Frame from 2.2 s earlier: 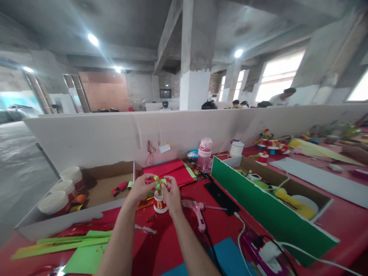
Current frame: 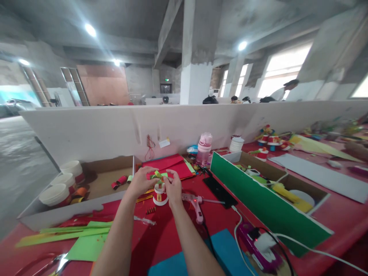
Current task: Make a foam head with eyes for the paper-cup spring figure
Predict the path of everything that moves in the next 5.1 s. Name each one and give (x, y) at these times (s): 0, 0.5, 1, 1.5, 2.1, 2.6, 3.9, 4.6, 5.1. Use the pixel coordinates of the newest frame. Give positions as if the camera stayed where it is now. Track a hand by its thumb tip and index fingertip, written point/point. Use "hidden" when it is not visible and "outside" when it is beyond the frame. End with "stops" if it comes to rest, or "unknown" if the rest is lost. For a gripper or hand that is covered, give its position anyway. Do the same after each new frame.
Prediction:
left hand: (158, 178)/(159, 171) (159, 172)/(159, 172) (160, 174)/(157, 175) (161, 174)/(158, 176) (160, 175)/(157, 177) (160, 174)/(157, 177) (160, 170)/(158, 174) (154, 165)/(154, 167) (150, 166)/(149, 164)

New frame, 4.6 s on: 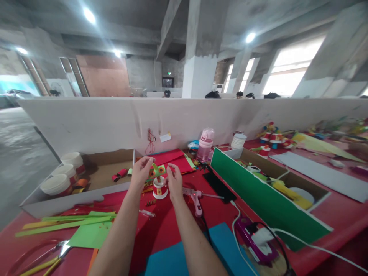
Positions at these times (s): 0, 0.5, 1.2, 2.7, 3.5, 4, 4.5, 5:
left hand: (154, 158)/(155, 161) (150, 159)/(150, 157) (158, 164)/(156, 162) (156, 163)/(153, 160) (159, 163)/(158, 162) (149, 157)/(150, 155) (129, 182)/(131, 180) (140, 203)/(144, 202)
right hand: (168, 167)/(168, 165) (170, 167)/(171, 167) (165, 170)/(165, 169) (167, 169)/(166, 169) (166, 168)/(165, 171) (171, 168)/(170, 169) (165, 192)/(159, 194) (140, 228)/(136, 238)

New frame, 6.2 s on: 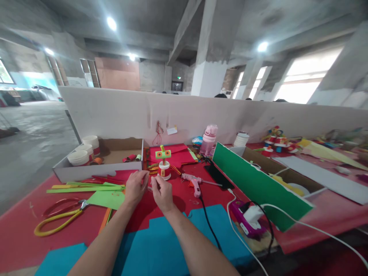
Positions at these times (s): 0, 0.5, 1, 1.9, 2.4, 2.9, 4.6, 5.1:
left hand: (148, 175)/(149, 175) (144, 174)/(145, 173) (147, 175)/(148, 175) (142, 174)/(144, 174) stops
right hand: (153, 179)/(153, 188) (146, 183)/(148, 192) (148, 180)/(150, 190) (158, 169)/(164, 165) unknown

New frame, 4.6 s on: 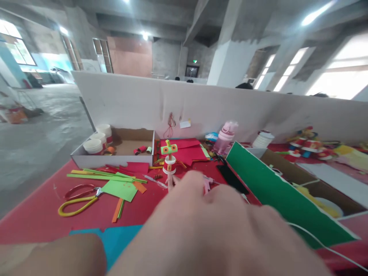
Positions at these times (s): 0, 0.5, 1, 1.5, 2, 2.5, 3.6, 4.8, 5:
wide red foam strip: hidden hidden hidden hidden hidden (190, 158) (210, 133) (147, 162) (149, 167)

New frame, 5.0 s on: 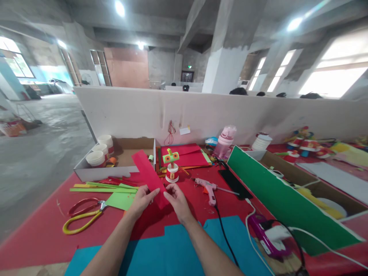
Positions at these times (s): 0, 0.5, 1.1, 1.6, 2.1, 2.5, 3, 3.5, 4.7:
wide red foam strip: (151, 178) (170, 201) (169, 218) (170, 206) (169, 211) (174, 212) (194, 184) (207, 161) (198, 160)
long green foam strip: (111, 186) (111, 186) (111, 186) (111, 186) (111, 186) (111, 186) (111, 186) (111, 186) (123, 192)
left hand: (160, 189)/(156, 196) (169, 214)/(156, 215) (167, 229)/(154, 225) (168, 219)/(158, 221) (169, 212)/(161, 220) (162, 193)/(161, 204) (147, 177)/(151, 175) (145, 176)/(146, 179) (115, 189)/(126, 187)
right hand: (164, 192)/(166, 190) (166, 193)/(165, 195) (179, 183)/(177, 181) (179, 183)/(176, 181) (169, 191)/(167, 192) (171, 191)/(168, 190) (202, 173)/(203, 174) (209, 157)/(212, 155) (142, 207)/(139, 199)

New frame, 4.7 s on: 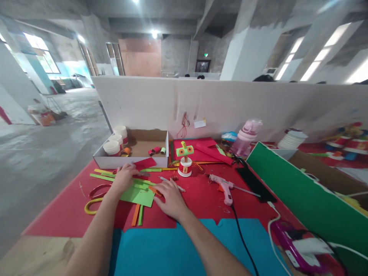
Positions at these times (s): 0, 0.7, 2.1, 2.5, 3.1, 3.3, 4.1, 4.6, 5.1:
light green foam sheet: (139, 193) (139, 193) (139, 193) (139, 193) (139, 183) (151, 175) (140, 201) (140, 201) (127, 193)
long green foam strip: (137, 181) (136, 183) (143, 176) (147, 175) stops
long yellow foam strip: hidden (129, 179) hidden (110, 183) stops
small orange foam piece: (154, 190) (154, 190) (154, 190) (154, 190) hidden hidden (162, 183) (163, 185) hidden
left hand: (129, 178)/(140, 177) (117, 174)/(125, 170) (125, 178)/(127, 173) (127, 171)/(129, 165) (119, 166)/(121, 164) (119, 166)/(122, 163) (130, 169)/(133, 167) (144, 185)/(151, 183) (161, 194)/(162, 194)
right hand: (155, 198)/(152, 189) (153, 203)/(150, 205) (168, 184)/(164, 185) (162, 190)/(159, 186) (159, 188)/(152, 183) (167, 183)/(163, 180) (167, 198)/(156, 194) (163, 212)/(151, 215) (183, 211)/(176, 206)

